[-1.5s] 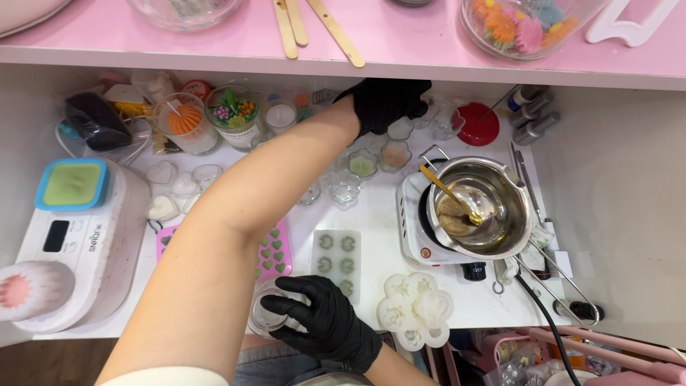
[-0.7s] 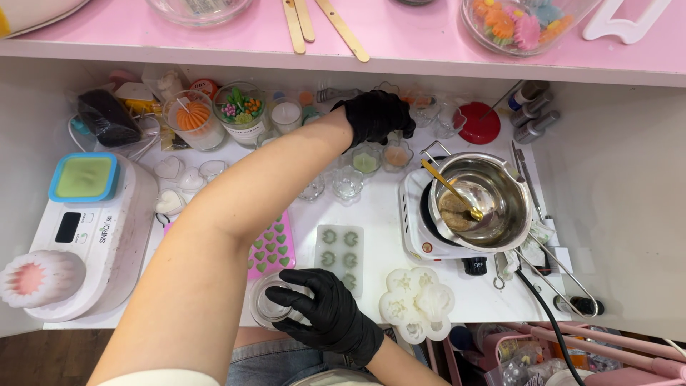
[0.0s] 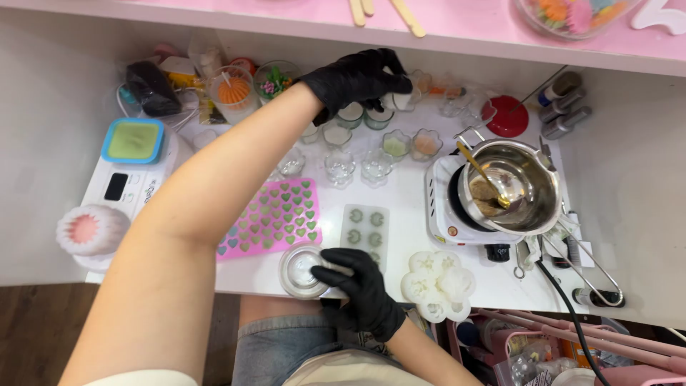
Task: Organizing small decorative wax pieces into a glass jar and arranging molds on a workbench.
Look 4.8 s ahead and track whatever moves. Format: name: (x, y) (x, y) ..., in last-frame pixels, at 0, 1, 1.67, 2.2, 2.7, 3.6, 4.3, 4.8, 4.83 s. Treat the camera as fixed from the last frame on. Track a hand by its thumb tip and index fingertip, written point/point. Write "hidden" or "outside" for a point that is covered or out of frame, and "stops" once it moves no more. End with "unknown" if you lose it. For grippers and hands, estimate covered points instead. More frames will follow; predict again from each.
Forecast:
white candle in flower glass: (404, 98) (368, 121) (358, 132) stops
peach candle in flower glass: (426, 144) (426, 144) (426, 144) (426, 144) (424, 133) (403, 107) (399, 107) stops
left hand: (410, 88)/(403, 82) (243, 117)/(228, 78) (201, 246)/(183, 213) (243, 238)/(233, 209) (310, 204)/(305, 173) (275, 255)/(277, 239) (284, 268)/(285, 253) (288, 271)/(289, 257) (287, 272)/(289, 258)
right hand: (325, 296)/(319, 268) (357, 135)/(361, 101) (349, 155)/(355, 120) (341, 146)/(337, 123) (417, 164)/(410, 119) (403, 126)/(411, 90) (410, 102)/(415, 85) (403, 100)/(424, 100) (402, 100)/(424, 101)

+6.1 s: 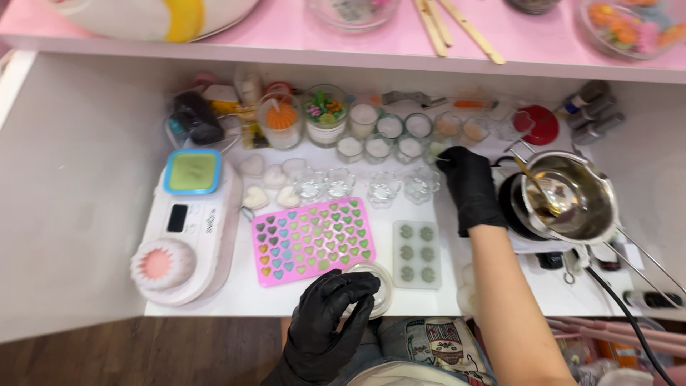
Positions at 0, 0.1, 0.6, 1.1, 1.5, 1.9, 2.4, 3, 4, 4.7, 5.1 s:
peach candle in flower glass: (447, 127) (447, 127) (447, 127) (447, 127) (443, 126) (435, 145) (425, 146) stops
peach candle in flower glass: (475, 131) (475, 131) (475, 131) (475, 131) (475, 131) (475, 131) (469, 121) (444, 126) (429, 130) stops
green candle in flower glass: (436, 154) (437, 153) (318, 148) (319, 157) (313, 154) stops
left hand: (366, 304)/(367, 287) (362, 304)/(362, 286) (328, 303)/(322, 288) (304, 298)/(300, 281) (324, 294)/(326, 275) (348, 297)/(349, 279) (355, 299)/(356, 280) (352, 299)/(354, 278) (256, 160)/(263, 154) (255, 146)/(255, 146) (290, 170)/(283, 160)
right hand: (439, 163)/(443, 158) (446, 162)/(449, 157) (341, 160)/(327, 154) (330, 163)/(335, 154) (439, 136)/(444, 117) (436, 158)/(443, 145) (454, 157)/(450, 127) (453, 144)/(444, 127) (418, 177)/(416, 153) (436, 191)/(434, 171) (443, 202)/(438, 181)

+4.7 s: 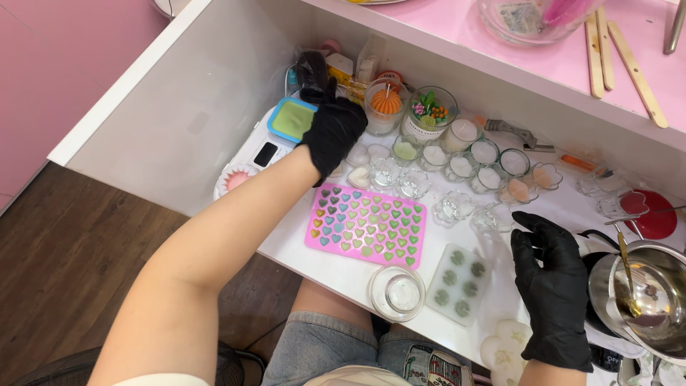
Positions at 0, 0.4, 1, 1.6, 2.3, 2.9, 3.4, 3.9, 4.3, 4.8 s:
left hand: (347, 122)/(348, 122) (370, 157)/(367, 145) (355, 153)/(357, 142) (364, 154)/(376, 146) (346, 128)/(361, 103) (349, 155)/(344, 136) (341, 177)/(349, 162) (351, 161)/(356, 148) (359, 143)/(360, 140) (340, 144)/(348, 134)
right hand: (514, 240)/(521, 220) (517, 254)/(521, 231) (512, 259)/(516, 237) (505, 262)/(510, 240) (506, 264)/(510, 242) (505, 265)/(506, 242) (503, 267)/(506, 244) (501, 268)/(503, 245) stops

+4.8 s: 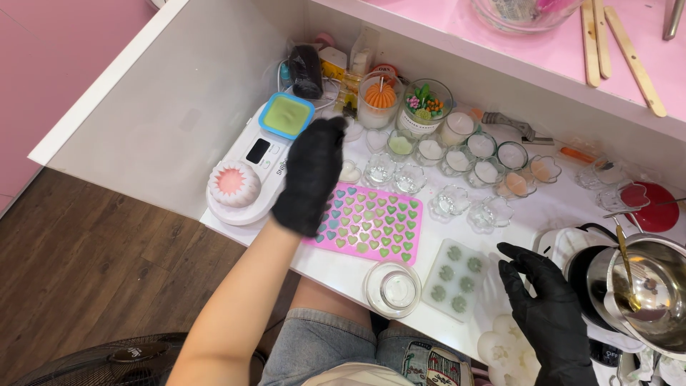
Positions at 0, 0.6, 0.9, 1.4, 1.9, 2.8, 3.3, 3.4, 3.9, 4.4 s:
cream heart candle: (349, 172) (349, 172) (349, 172) (347, 169) (352, 164) (359, 155) (359, 149) stops
left hand: (337, 141)/(345, 131) (345, 174)/(338, 151) (343, 169)/(330, 142) (350, 203)/(353, 180) (354, 177)/(354, 175) (347, 162)/(353, 156) (341, 157)/(349, 142) (336, 158)/(341, 139) (344, 169)/(332, 168) (349, 163)/(334, 143)
right hand: (503, 271)/(505, 247) (500, 277)/(502, 253) (498, 278)/(500, 254) (496, 277)/(498, 253) (494, 279)/(497, 255) (495, 287)/(495, 264) stops

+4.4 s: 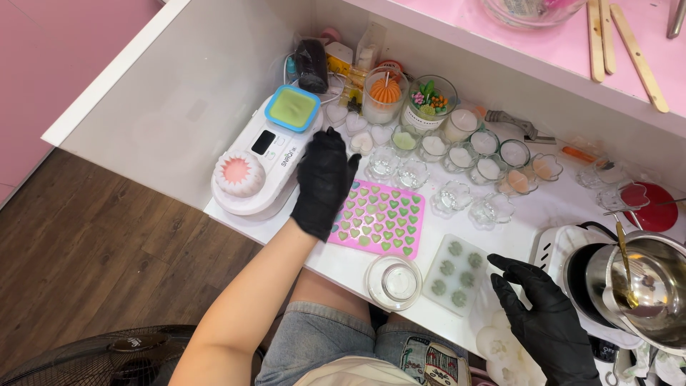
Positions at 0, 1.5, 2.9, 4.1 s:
empty flower-shaped glass holder: (382, 164) (396, 161) hidden hidden
empty flower-shaped glass holder: (450, 198) (450, 198) (438, 181) hidden
empty flower-shaped glass holder: (490, 210) (496, 222) (451, 194) (499, 203)
empty flower-shaped glass holder: (624, 197) (624, 197) (624, 197) (564, 205)
left hand: (353, 156)/(337, 136) (396, 179)/(409, 160) (420, 197)/(433, 172) (544, 188)/(533, 184)
right hand: (496, 284)/(497, 261) (489, 243)/(498, 216) (458, 214)/(465, 198) (521, 372)/(529, 342)

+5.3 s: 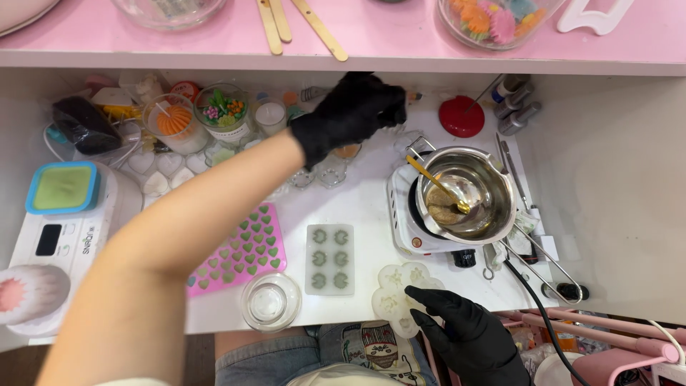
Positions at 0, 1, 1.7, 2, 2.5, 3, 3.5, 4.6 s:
empty flower-shaped glass holder: hidden hidden hidden (180, 182) (211, 189) (192, 200) stops
left hand: (395, 115)/(397, 114) (378, 165)/(378, 155) (316, 85)/(313, 83) (189, 160)/(179, 150) (210, 172)/(210, 171) (194, 176)/(184, 168) (209, 219)/(205, 214) (236, 337)/(215, 311)
right hand: (416, 318)/(410, 290) (406, 327)/(396, 292) (425, 327)/(416, 307) (377, 330)/(361, 291) (363, 348)/(350, 316) (362, 353)/(344, 315) (330, 337)/(318, 307) (260, 326)/(268, 274)

